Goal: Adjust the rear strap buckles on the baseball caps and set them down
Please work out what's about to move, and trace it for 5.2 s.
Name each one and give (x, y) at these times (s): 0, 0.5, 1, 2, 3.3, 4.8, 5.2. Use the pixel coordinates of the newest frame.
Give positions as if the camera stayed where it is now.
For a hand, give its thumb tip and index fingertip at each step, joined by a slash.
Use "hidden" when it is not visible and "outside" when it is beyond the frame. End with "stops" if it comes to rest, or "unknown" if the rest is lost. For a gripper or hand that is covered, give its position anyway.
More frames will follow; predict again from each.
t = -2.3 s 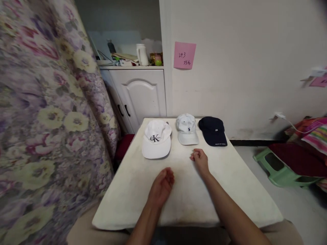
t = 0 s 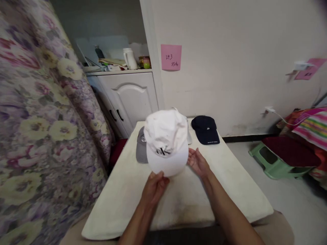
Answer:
white CK baseball cap: (167, 141) (192, 167) (194, 192) outside outside outside outside
left hand: (165, 171)/(162, 163) (179, 200)/(180, 187) (176, 198)/(176, 190) (169, 239)/outside outside outside outside
right hand: (194, 147)/(185, 150) (209, 168)/(201, 164) (223, 200)/(213, 191) outside outside outside (199, 231)/(195, 226)

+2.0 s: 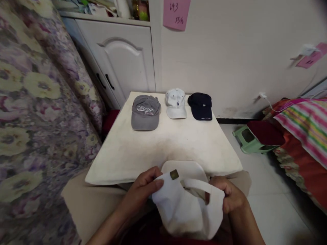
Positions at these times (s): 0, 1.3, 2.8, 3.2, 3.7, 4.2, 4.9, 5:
left hand: (162, 180)/(156, 185) (171, 187)/(169, 190) (166, 185)/(166, 190) (167, 187)/(167, 190) (167, 183)/(167, 188) (169, 184)/(167, 189) stops
right hand: (227, 216)/(213, 209) (218, 191)/(210, 188) (184, 187)/(187, 188) (189, 171)/(185, 169) (185, 172)/(190, 178) (182, 176)/(185, 179) stops

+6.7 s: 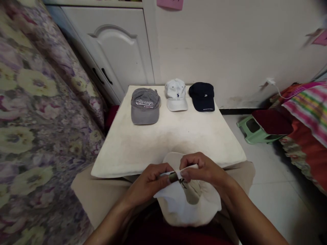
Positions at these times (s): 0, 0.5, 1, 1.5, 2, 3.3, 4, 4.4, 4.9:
white CK baseball cap: (188, 192) (188, 190) (188, 190) (180, 189) (189, 192) (186, 194) stops
left hand: (174, 178)/(172, 183) (176, 175)/(171, 182) (177, 176)/(172, 183) (171, 171)/(173, 177) (175, 171)/(173, 178) (176, 171)/(175, 175) (175, 173)/(175, 174) stops

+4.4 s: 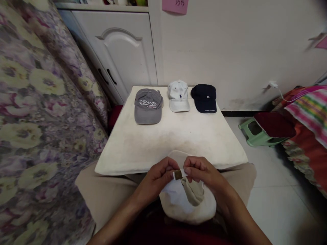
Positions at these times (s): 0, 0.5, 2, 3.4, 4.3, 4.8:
left hand: (178, 172)/(177, 173) (178, 172)/(177, 174) (182, 179)/(179, 178) (181, 181)/(176, 184) (182, 182)/(175, 187) (183, 181)/(174, 189)
right hand: (183, 171)/(187, 176) (183, 171)/(185, 177) (183, 175)/(190, 181) (194, 179)/(194, 186) (184, 180)/(189, 184) (180, 186)/(181, 183)

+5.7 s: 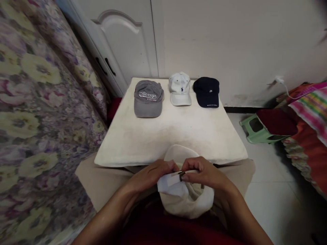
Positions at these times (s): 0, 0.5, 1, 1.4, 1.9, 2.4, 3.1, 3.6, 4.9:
left hand: (175, 163)/(178, 181) (174, 164)/(179, 179) (171, 178)/(179, 175) (178, 173)/(177, 177) (179, 172)/(174, 176) (181, 173)/(176, 179) (181, 175)/(176, 180) (183, 175)/(176, 180) (183, 171)/(176, 179)
right hand: (181, 180)/(184, 178) (183, 177)/(185, 177) (185, 173)/(184, 172) (182, 171)/(184, 173) (182, 172)/(182, 174) (183, 172)/(185, 173) (181, 176)/(187, 175) (180, 176)/(187, 174) (183, 170)/(189, 177)

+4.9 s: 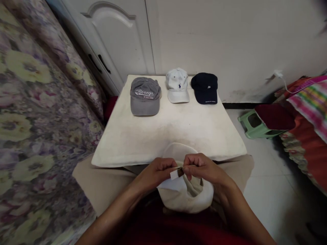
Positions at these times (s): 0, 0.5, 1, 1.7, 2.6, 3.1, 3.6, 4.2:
left hand: (182, 170)/(175, 178) (182, 171)/(174, 177) (181, 171)/(174, 176) (181, 172)/(173, 179) (180, 175)/(176, 183) (184, 177)/(179, 182) (170, 167)/(168, 171) (164, 170)/(163, 172)
right hand: (182, 169)/(189, 175) (183, 169)/(188, 174) (181, 174)/(186, 174) (177, 177)/(183, 173) (178, 180)/(185, 175) (182, 172)/(186, 174) (188, 171)/(189, 173) (200, 176)/(198, 175)

